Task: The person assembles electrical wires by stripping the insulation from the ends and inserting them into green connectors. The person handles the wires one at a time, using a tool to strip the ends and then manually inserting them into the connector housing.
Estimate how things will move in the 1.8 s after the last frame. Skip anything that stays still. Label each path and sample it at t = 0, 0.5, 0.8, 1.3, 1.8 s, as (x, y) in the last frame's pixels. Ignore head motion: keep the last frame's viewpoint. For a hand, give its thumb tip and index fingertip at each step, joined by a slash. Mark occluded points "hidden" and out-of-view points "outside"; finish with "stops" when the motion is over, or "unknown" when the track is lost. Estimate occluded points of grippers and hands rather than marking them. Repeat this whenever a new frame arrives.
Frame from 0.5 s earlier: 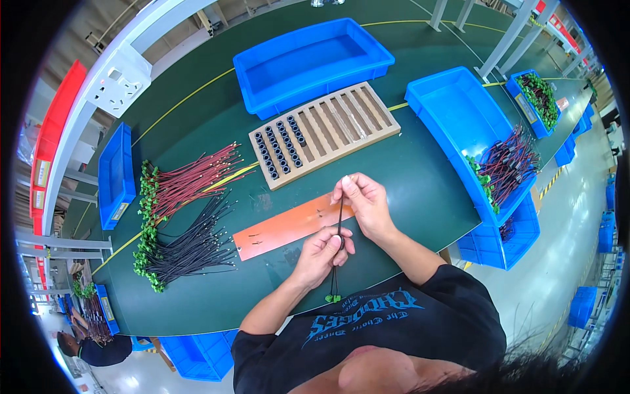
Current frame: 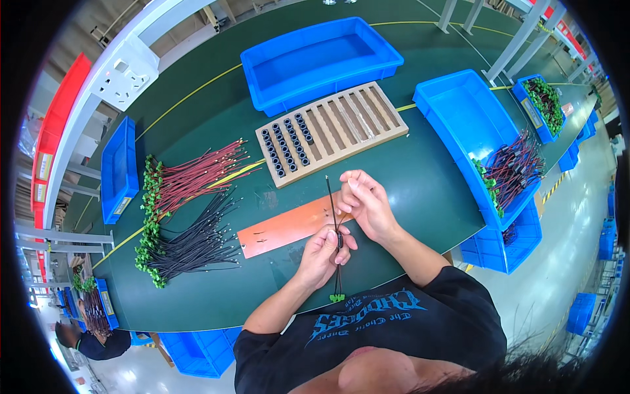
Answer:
red and black wire pair with green connectors and black sleeve: (339, 241) (326, 228) (344, 243) (336, 238) (338, 234)
left hand: (331, 231)/(348, 232) (319, 218)/(340, 228) (336, 231)/(356, 239) stops
right hand: (347, 185)/(340, 184) (338, 185)/(332, 200) (335, 186)/(328, 195) (334, 199)/(323, 202) (340, 192)/(333, 204)

